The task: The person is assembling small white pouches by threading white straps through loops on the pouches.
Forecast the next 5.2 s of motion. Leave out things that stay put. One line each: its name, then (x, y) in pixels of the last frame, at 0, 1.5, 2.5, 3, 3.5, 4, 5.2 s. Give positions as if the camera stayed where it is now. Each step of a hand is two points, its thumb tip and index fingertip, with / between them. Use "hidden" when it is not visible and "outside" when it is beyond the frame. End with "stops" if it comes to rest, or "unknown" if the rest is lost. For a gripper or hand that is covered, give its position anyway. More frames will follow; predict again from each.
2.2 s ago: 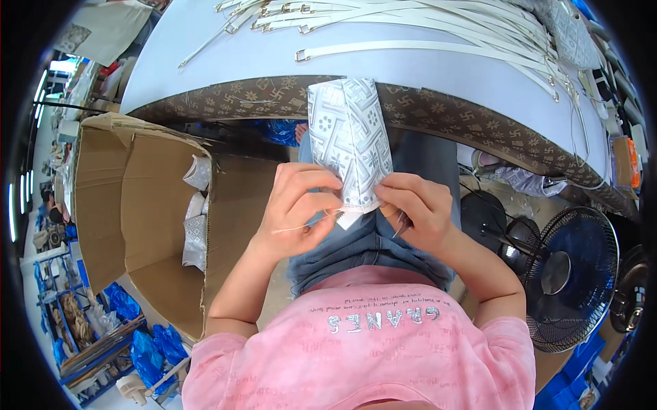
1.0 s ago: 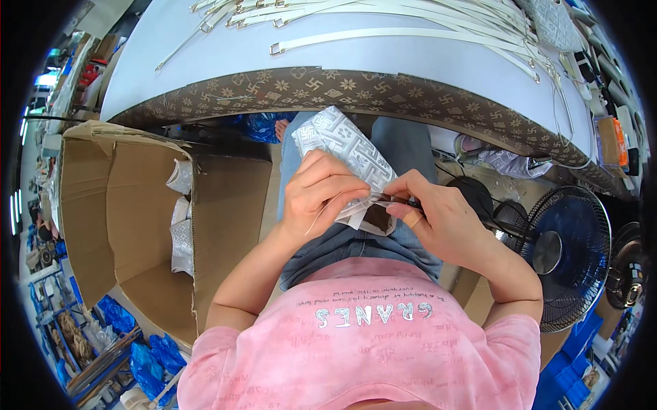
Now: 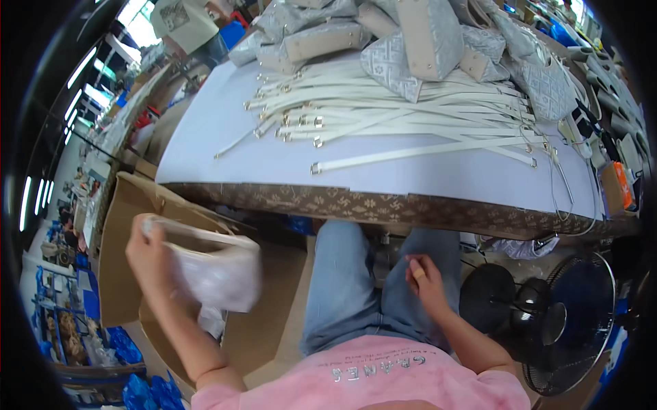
white patterned pouch: (429, 36) (345, 299) (327, 284) (352, 272) (326, 313) (338, 331) (340, 331)
small black thread snips: hidden (378, 272) (367, 287) (375, 291) (382, 295) (384, 287) (400, 282)
left hand: (160, 225)/(157, 219) (332, 311)/(328, 277) (352, 294)/(348, 293) (337, 293)/(340, 267) (331, 266)/(353, 257) (366, 293)/(366, 284) (374, 286)/(370, 281)
right hand: (417, 258)/(407, 258) (353, 281)/(350, 271) (358, 292)/(369, 283) (365, 282)/(373, 258) (369, 284)/(365, 269) (389, 286)/(377, 287) (390, 292)/(396, 290)

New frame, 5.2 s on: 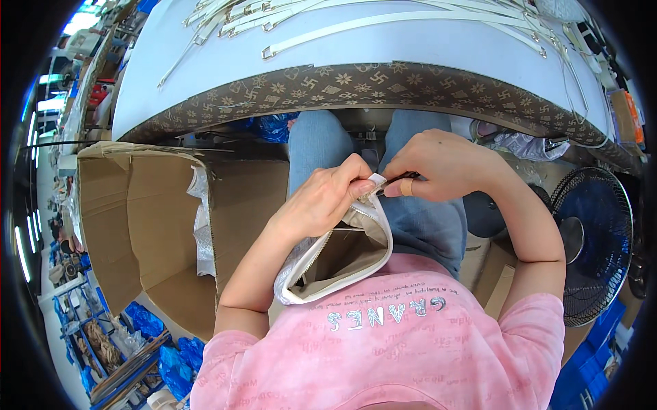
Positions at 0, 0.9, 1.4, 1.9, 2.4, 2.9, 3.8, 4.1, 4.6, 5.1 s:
white patterned pouch: (334, 249) (329, 255) (327, 261) (328, 256) (329, 251) (316, 243) (356, 166) stops
small black thread snips: (400, 178) (397, 209) (393, 211) (397, 216) (378, 190) (375, 211) (419, 190) (408, 204) (405, 206) (403, 188)
left hand: (368, 185)/(362, 179) (359, 197)/(355, 190) (366, 219)/(362, 210) (360, 208)/(359, 197) (355, 206)/(356, 200) (334, 187)/(331, 175) (367, 218)/(365, 204) (366, 217)/(361, 204) (358, 211)/(353, 202) (352, 199)/(339, 161)
right hand: (390, 192)/(397, 189) (376, 233)/(376, 225) (378, 234)/(372, 228) (379, 232)/(368, 223) (388, 209)/(387, 186) (374, 217)/(371, 198) (411, 205)/(414, 176) (403, 222)/(417, 198) (401, 221)/(407, 200) (394, 197)/(396, 179)

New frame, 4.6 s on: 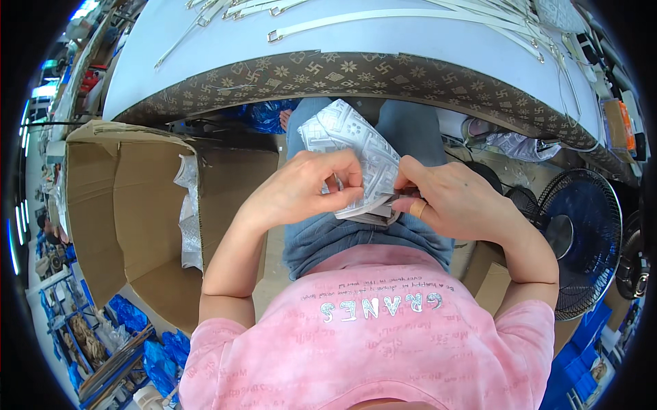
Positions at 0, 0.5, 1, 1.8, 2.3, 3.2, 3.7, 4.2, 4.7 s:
white patterned pouch: (351, 157) (348, 157) (187, 172) (182, 189) (178, 199) stops
white patterned pouch: hidden outside outside outside (325, 194) (296, 172) (300, 173) (323, 178) (315, 220)
small black thread snips: (404, 193) (402, 175) hidden hidden (374, 115) (338, 172) hidden hidden hidden
left hand: (356, 197)/(351, 187) (352, 183)/(341, 143) (129, 136)/(117, 138) unknown
right hand: (400, 207)/(407, 186) (394, 182)/(396, 166) (405, 136)/(392, 136) (404, 147)/(391, 145) (348, 121)/(341, 144) (327, 185)/(342, 158) (342, 180)/(354, 163) (362, 154)/(363, 131) (370, 185)/(364, 164)

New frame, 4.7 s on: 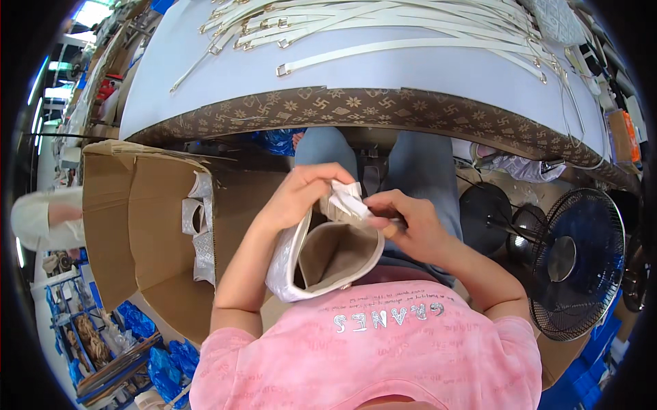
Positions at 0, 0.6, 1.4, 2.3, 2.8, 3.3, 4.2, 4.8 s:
white patterned pouch: (323, 246) (336, 258) (336, 264) (338, 254) (339, 259) (335, 251) (336, 172) (375, 173)
small black thread snips: hidden (376, 208) (389, 200) (413, 202) (404, 210) (406, 220) (410, 243) (415, 204)
left hand: (330, 195)/(352, 188) (359, 205)/(359, 200) (376, 202)/(365, 197) (366, 203)/(367, 197) (365, 214)/(365, 208) (357, 200)/(351, 191) (349, 223)/(351, 209) (385, 199)/(385, 196)
right hand: (374, 216)/(369, 196) (382, 206)/(371, 215) (388, 212)/(387, 214) (389, 222)/(388, 217) (397, 218)/(399, 203) (392, 214)/(391, 199) (394, 220)/(381, 200) (412, 212)/(422, 196)

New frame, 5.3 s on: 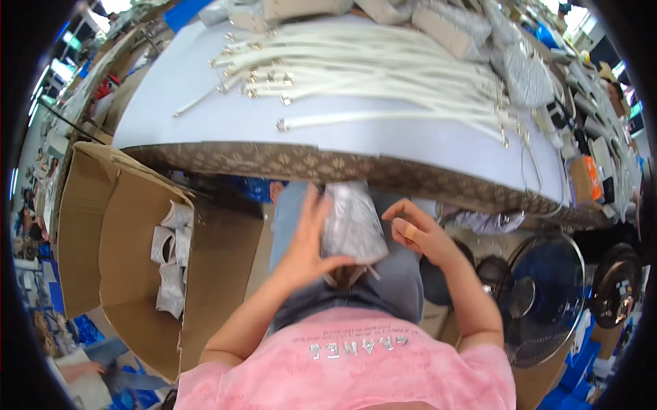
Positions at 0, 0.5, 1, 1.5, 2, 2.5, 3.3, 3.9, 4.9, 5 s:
white patterned pouch: (352, 225) (277, 221) (151, 281) stops
white patterned pouch: hidden outside outside outside (312, 275) (301, 277) (290, 270) (323, 280) stops
small black thread snips: (391, 239) (396, 228) (391, 224) (399, 222) (341, 205) (339, 226) (335, 258) (347, 244) (330, 230) (330, 230)
left hand: (338, 235)/(329, 200) (233, 240)/(235, 224) (288, 3)/outside outside (265, 225)/(259, 220) (311, 265)/(308, 256) (319, 268)/(317, 261) (306, 255)/(303, 242) (300, 226)/(300, 223) (302, 226)/(302, 223)
right hand: (392, 224)/(386, 224) (401, 205)/(384, 214) (395, 210)/(380, 219) (396, 219)/(386, 228) (343, 198)/(316, 219) (342, 231)/(350, 215) (327, 263)/(336, 253) (336, 243)/(322, 231) (321, 240)/(339, 229) (319, 239)/(339, 229)

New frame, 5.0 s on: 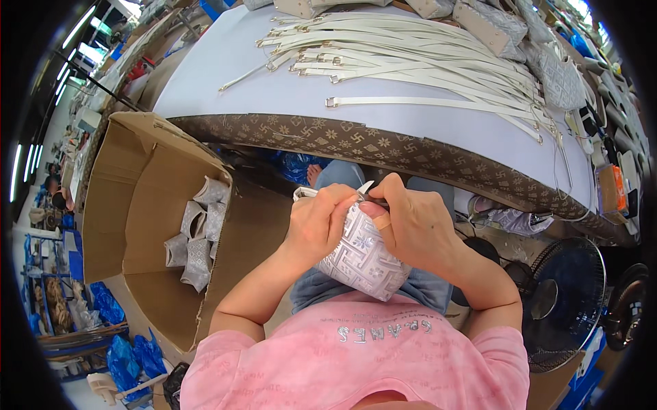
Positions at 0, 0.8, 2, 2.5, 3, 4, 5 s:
white patterned pouch: (357, 249) (351, 233) (343, 271) (342, 271) (340, 269) (344, 263) (347, 266)
small black thread snips: (375, 200) hidden hidden hidden hidden (399, 238) (382, 230)
left hand: (347, 195)/(347, 192) (345, 194)/(362, 170) (371, 211)/(369, 210) (371, 211)/(369, 210) (371, 208)/(366, 207) (369, 234)/(368, 227) (373, 242)/(373, 236)
right hand: (363, 207)/(383, 200) (375, 199)/(380, 178) (388, 226)/(390, 220) (388, 230)/(391, 226) (384, 232)/(387, 229) (382, 243)/(380, 235) (404, 239)/(405, 235)

